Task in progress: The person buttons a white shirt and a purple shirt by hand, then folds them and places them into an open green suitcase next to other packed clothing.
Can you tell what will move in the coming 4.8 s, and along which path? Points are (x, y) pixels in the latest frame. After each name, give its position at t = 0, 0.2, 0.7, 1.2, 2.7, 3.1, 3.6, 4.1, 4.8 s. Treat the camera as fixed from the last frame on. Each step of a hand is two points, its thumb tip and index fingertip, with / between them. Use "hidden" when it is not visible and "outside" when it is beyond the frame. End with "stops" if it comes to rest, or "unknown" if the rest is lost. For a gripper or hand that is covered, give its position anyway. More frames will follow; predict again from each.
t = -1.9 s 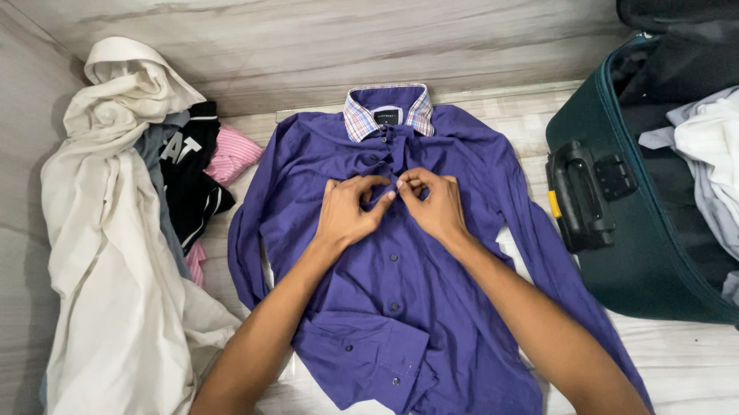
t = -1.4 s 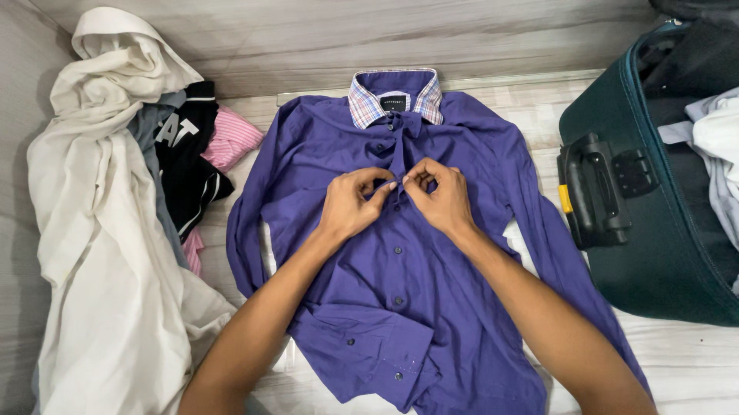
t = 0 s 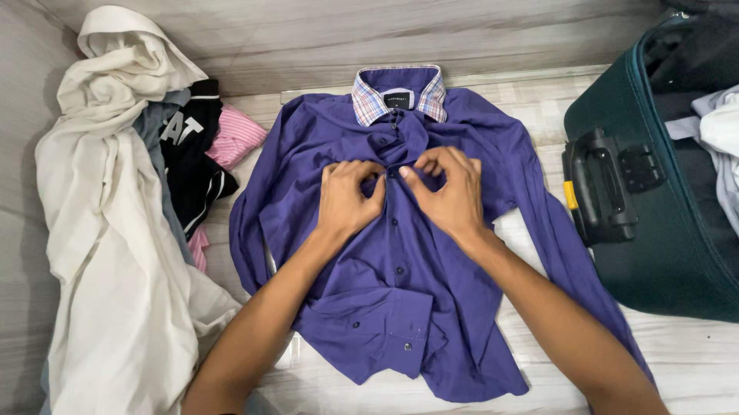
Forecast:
purple shirt with plaid collar: (395, 236) (396, 238) (398, 239) (398, 239) (400, 225) (400, 225) (405, 218) (397, 220) (400, 221)
left hand: (386, 180)/(384, 174) (388, 180)/(384, 174) (398, 186)/(390, 179) (393, 184)/(389, 178) (392, 190)/(396, 170) (395, 193)/(395, 179) (385, 183)/(389, 164) (391, 184)/(390, 179) (398, 188)/(396, 181)
right hand: (405, 169)/(422, 162) (397, 185)/(409, 183) (404, 179)/(410, 175) (405, 182)/(410, 180) (410, 183)/(417, 182) (412, 179)/(417, 180) (443, 159)/(448, 158) (398, 194)/(412, 189) (411, 181)/(417, 180)

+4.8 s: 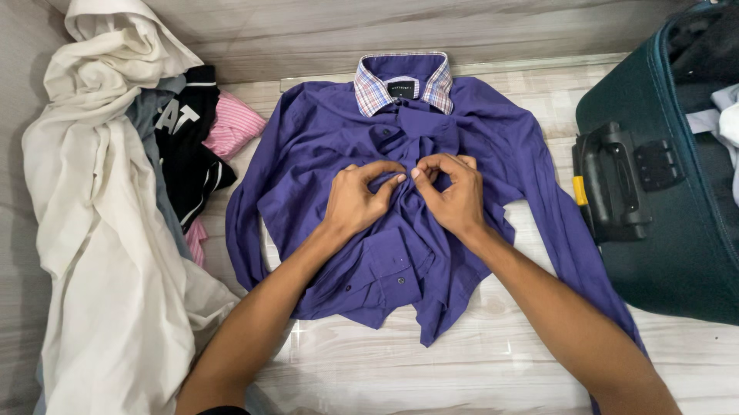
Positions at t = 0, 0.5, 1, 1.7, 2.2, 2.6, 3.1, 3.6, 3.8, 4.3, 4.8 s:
purple shirt with plaid collar: (403, 213) (402, 212) (406, 212) (403, 213) (405, 213) (413, 203) (409, 260) (407, 243) (414, 247) (423, 254) (425, 257)
left hand: (401, 180)/(399, 172) (399, 178)/(401, 170) (408, 183)/(409, 176) (398, 172)/(399, 168) (403, 179)/(407, 174) (364, 146)/(373, 152) (328, 335)/(369, 337) (349, 144)/(316, 112) (390, 127)/(351, 95) (421, 106)/(412, 92) (418, 80)/(404, 43)
right hand: (414, 173)/(421, 172) (410, 177)/(415, 175) (417, 167)/(420, 166) (415, 173)/(416, 168) (430, 163)/(434, 162) (501, 121)/(497, 117) (618, 262)/(568, 258) (485, 117)/(501, 93) (459, 112)/(466, 93) (439, 108)/(435, 79) (412, 146)/(417, 111)

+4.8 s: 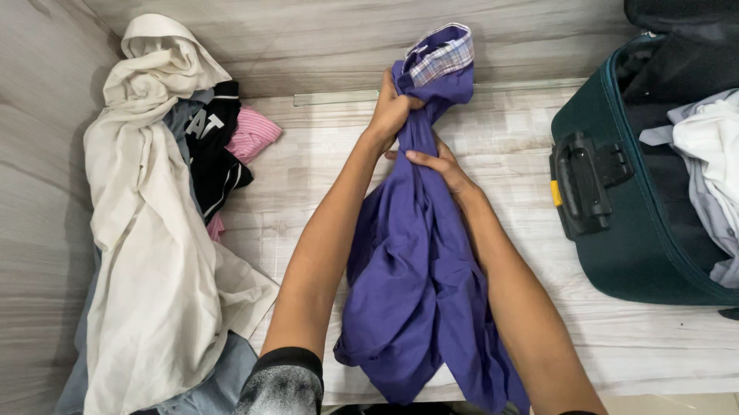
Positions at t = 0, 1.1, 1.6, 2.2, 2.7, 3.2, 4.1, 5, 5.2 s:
purple shirt with plaid collar: (418, 236) (419, 229) (247, 261) (152, 272) (132, 275) (149, 217) stops
white shirt with black buttons: (712, 144) (712, 144) (712, 144) (712, 144) (712, 144) (712, 144) outside outside (672, 129)
left hand: (419, 100)/(408, 69) (366, 93)/(330, 74) unknown
right hand: (412, 154)/(419, 127) (433, 311)/(435, 256) (292, 348)/(327, 240) (184, 342)/(183, 282) (227, 250)/(244, 187) (406, 209)/(435, 150) outside outside outside

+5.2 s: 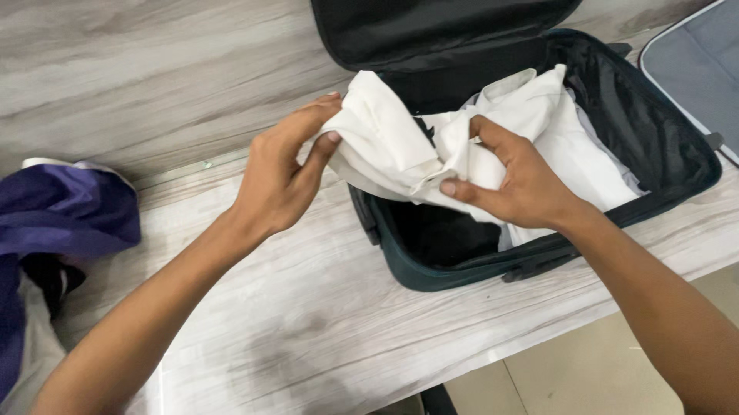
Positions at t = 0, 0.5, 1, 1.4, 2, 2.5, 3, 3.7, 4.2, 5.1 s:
white shirt with black buttons: (433, 161) (202, 283) (177, 338) (206, 332) (194, 413) (262, 310) (274, 315) (266, 312) (253, 315) (237, 314)
left hand: (334, 135)/(339, 106) (39, 258)/(40, 242) (98, 342)/(105, 317) (122, 351)/(138, 300) outside/(73, 382) (152, 205)/(146, 180) (251, 223)/(230, 199) (233, 200)/(228, 187) (218, 230)/(213, 201) (220, 232)/(220, 216)
right hand: (445, 181)/(451, 135) (284, 315)/(294, 301) (247, 277)/(261, 257) (301, 274)/(305, 246) (365, 354)/(348, 344) (313, 173)/(311, 131) (262, 204)/(261, 199) (253, 207)/(254, 199) (242, 229)/(233, 205) (232, 223)/(232, 219)

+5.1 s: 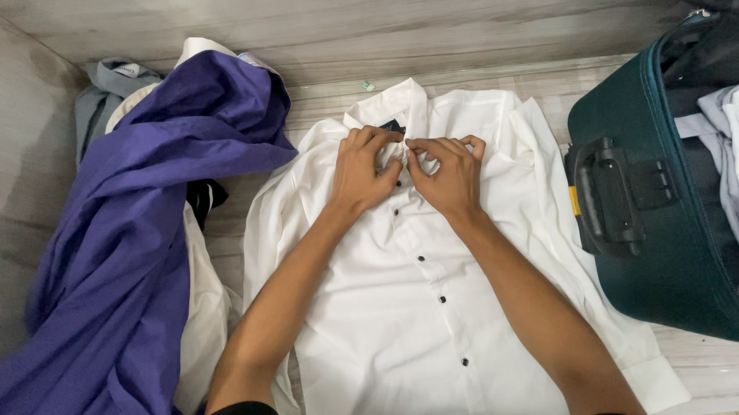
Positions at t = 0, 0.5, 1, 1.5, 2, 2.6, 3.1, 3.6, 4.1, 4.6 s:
left hand: (397, 162)/(399, 141) (403, 162)/(402, 151) (401, 159)/(398, 147) (399, 149)/(396, 148) (372, 124)/(374, 131) (402, 157)/(408, 130) (405, 144)/(396, 143) (404, 154)/(402, 137) (380, 146)/(393, 132) (413, 180)/(410, 156)
right hand: (411, 154)/(412, 149) (409, 152)/(416, 150) (412, 156)/(417, 154) (411, 156)/(418, 158) (454, 130)/(451, 127) (464, 116)/(465, 111) (403, 157)/(417, 148) (413, 148)/(418, 143) (426, 140)/(428, 137) (444, 128)/(447, 128)

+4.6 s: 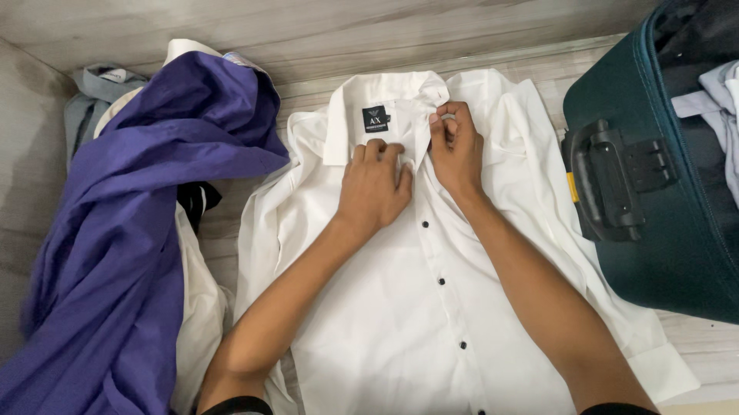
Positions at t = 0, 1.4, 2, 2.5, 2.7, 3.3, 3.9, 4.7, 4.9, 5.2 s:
white shirt with black buttons: (421, 256) (427, 243) (423, 247) (424, 240) (425, 239) (423, 231) (421, 233) (423, 237) (423, 235) (424, 228)
left hand: (405, 172)/(401, 147) (396, 152)/(393, 143) (393, 151)/(392, 141) (375, 130)/(373, 121) (400, 168)/(400, 131) (405, 168)/(402, 150) (407, 162)/(401, 151) (406, 166)/(407, 159) (406, 165)/(404, 157) (394, 148)/(392, 138)
right hand: (434, 117)/(438, 116) (395, 156)/(408, 143) (410, 140)/(413, 137) (439, 113)/(440, 118) (441, 113)/(442, 118) (407, 116)/(425, 122) (417, 155)/(423, 154) (418, 155)/(422, 155) (418, 155)/(421, 153) (435, 139)/(437, 139)

